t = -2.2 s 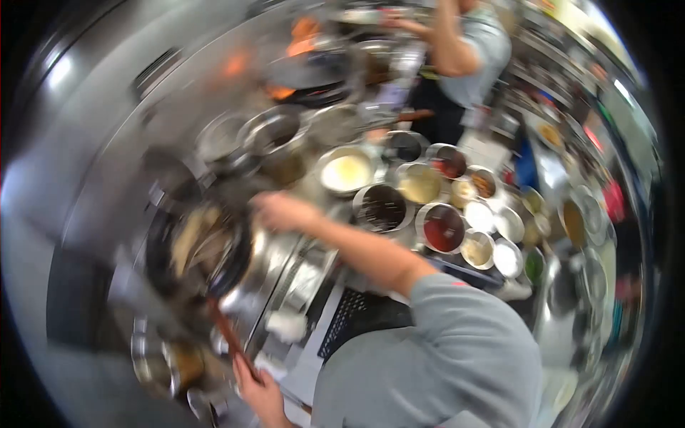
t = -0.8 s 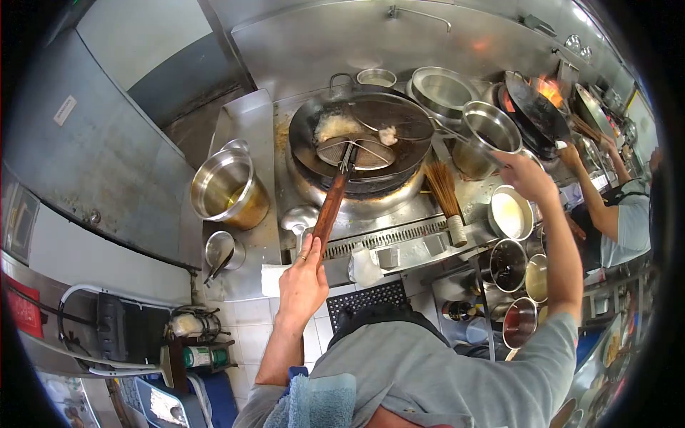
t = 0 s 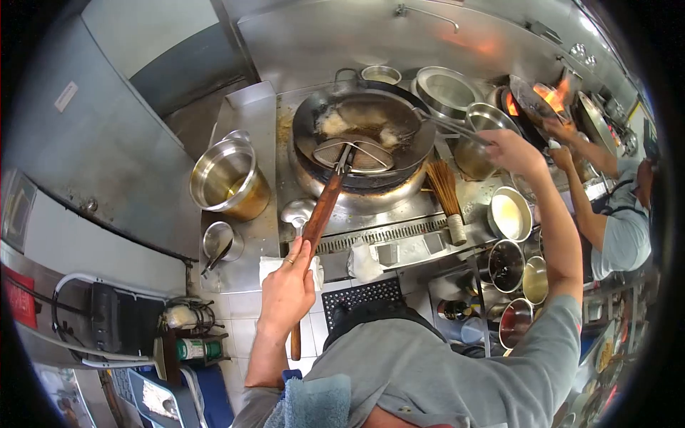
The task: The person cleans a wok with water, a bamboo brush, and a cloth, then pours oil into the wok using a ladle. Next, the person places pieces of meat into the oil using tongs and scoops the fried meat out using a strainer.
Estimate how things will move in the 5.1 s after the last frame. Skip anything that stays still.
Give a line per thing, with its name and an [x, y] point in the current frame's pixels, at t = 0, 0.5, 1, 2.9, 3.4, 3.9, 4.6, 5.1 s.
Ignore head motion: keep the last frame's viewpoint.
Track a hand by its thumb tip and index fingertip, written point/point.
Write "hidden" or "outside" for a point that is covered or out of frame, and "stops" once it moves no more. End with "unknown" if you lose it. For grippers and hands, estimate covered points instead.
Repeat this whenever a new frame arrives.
wooden-handled wire skimmer: [341, 174] [339, 176] [352, 169] hidden [372, 179] [353, 176] [346, 172] [344, 170]
steel mesh strainer: [401, 118] [372, 102] [411, 111] hidden [400, 114] [435, 91] [388, 111] [405, 121]
pale golden fried meat pieces: [345, 124] [345, 124] [345, 124] [345, 124] [345, 124] [345, 124] [364, 127] [381, 126]
left hand: [308, 275]/[306, 245] [310, 272]/[306, 244] [324, 261]/[321, 233] unknown
right hand: [490, 150]/[476, 134] [451, 132]/[442, 118] [516, 132]/[496, 115] unknown

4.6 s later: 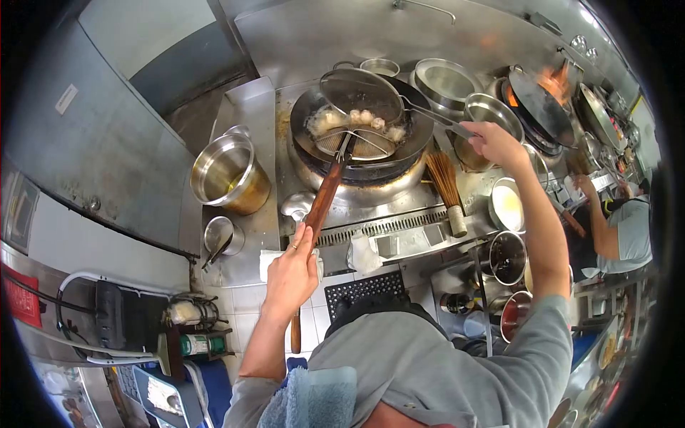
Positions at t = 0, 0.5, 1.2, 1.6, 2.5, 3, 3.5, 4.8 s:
wooden-handled wire skimmer: [341, 163] [340, 161] [331, 143] [337, 147] [331, 140] [322, 133] [334, 142] [351, 139]
steel mesh strainer: [383, 102] [399, 111] [429, 99] [423, 107] [430, 92] [429, 107] [423, 120] [448, 104]
left hand: [311, 258]/[307, 230] [297, 250]/[297, 220] [276, 214]/[276, 190] [282, 218]/[281, 193] [281, 206]/[278, 184] [286, 204]/[290, 200] [301, 201]/[306, 200] [302, 214]/[305, 194]
right hand: [474, 141]/[463, 124] [498, 161]/[487, 139] [503, 169]/[499, 148] [493, 172]/[490, 155] [492, 159]/[489, 145] [483, 171]/[479, 161] [479, 196]/[471, 184] [496, 179]/[491, 170]

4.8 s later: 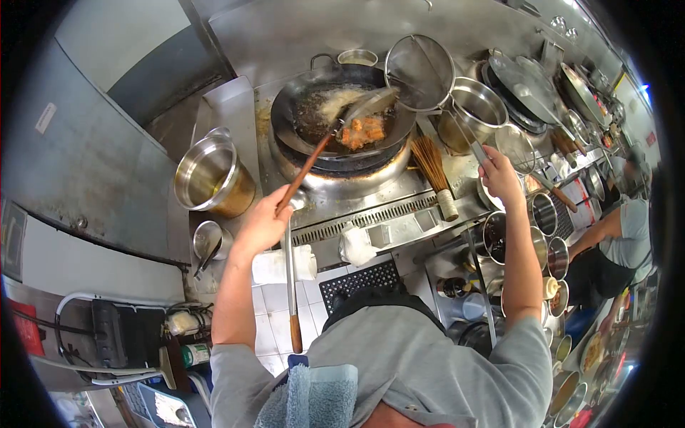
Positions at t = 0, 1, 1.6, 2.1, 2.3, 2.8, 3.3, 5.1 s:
wooden-handled wire skimmer: [334, 131] [319, 159] [319, 159] [322, 158] [323, 158] [331, 158] stops
steel mesh strainer: [430, 88] [400, 73] [386, 82] [401, 71] [410, 79] [293, 115] [295, 121] [293, 99]
long steel ladle with wooden grip: [290, 260] [290, 260] [290, 260] [290, 260] [290, 260] [290, 260] [291, 267] [398, 137]
pale golden fried meat pieces: [338, 104] [338, 104] [358, 102] [352, 108] stops
left hand: [290, 211]/[292, 189] [308, 246]/[296, 224] [319, 252]/[311, 222] [324, 256]/[316, 220] [332, 256]/[313, 220] [313, 181]/[318, 185] [275, 189]/[282, 183] [267, 158]/[267, 155]
right hand: [484, 159]/[479, 151] [459, 115]/[451, 106] [465, 120]/[453, 107] [475, 126]/[466, 112] [450, 141]/[443, 127] [329, 244]/[340, 204] [286, 302]/[290, 301] [389, 153]/[392, 154]

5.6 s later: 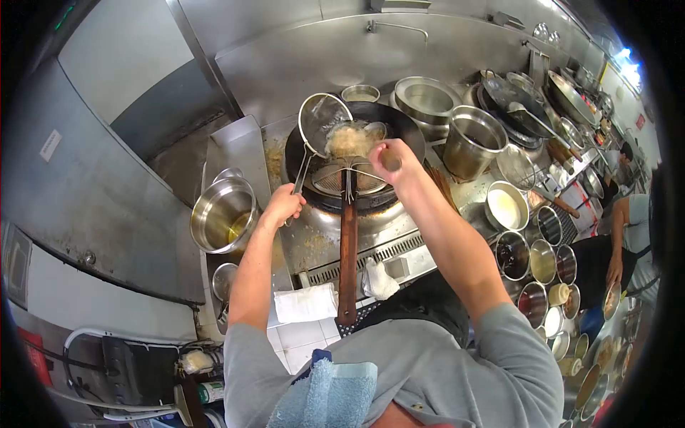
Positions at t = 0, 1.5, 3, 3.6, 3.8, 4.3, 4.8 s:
steel mesh strainer: [318, 139] [412, 135] [357, 120] [374, 100] [373, 98] [373, 95] [381, 95]
long steel ladle with wooden grip: [380, 148] [403, 159] [388, 146] [505, 140] [509, 149] [499, 144] [495, 163]
pale golden fried meat pieces: [349, 141] [377, 124] [361, 117] [485, 100] [494, 128] [484, 132] [486, 133]
left hand: [299, 199]/[300, 198] [374, 190]/[378, 188] [345, 198]/[343, 196] [334, 183]/[333, 177] [334, 182]/[334, 176] [334, 185]/[334, 179] [340, 187]/[338, 181]
right hand: [378, 140]/[380, 142] [433, 196]/[427, 172] [414, 138]/[402, 140] [532, 149]/[521, 145] [525, 146]/[530, 150] [511, 140]/[513, 142] [512, 193]/[516, 175]

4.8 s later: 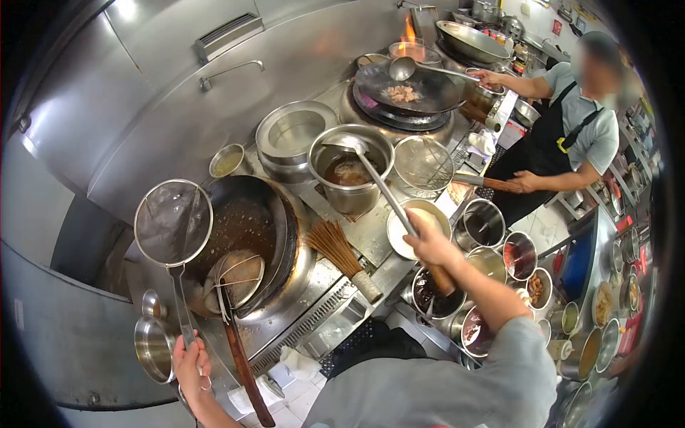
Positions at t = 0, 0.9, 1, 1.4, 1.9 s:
steel mesh strainer: [174, 242] [215, 216] [234, 202] [349, 181] [346, 207]
long steel ladle with wooden grip: [383, 190] [383, 194] [383, 192] [390, 165] [311, 243]
left hand: [194, 342]/[193, 333] [217, 316]/[219, 305] [232, 303]/[235, 293] [367, 249]/[364, 249] [405, 284]/[403, 273]
right hand: [406, 237]/[408, 206] [401, 248]/[403, 222] [399, 246]/[400, 222] [427, 207]/[403, 194] [370, 262]/[332, 260]

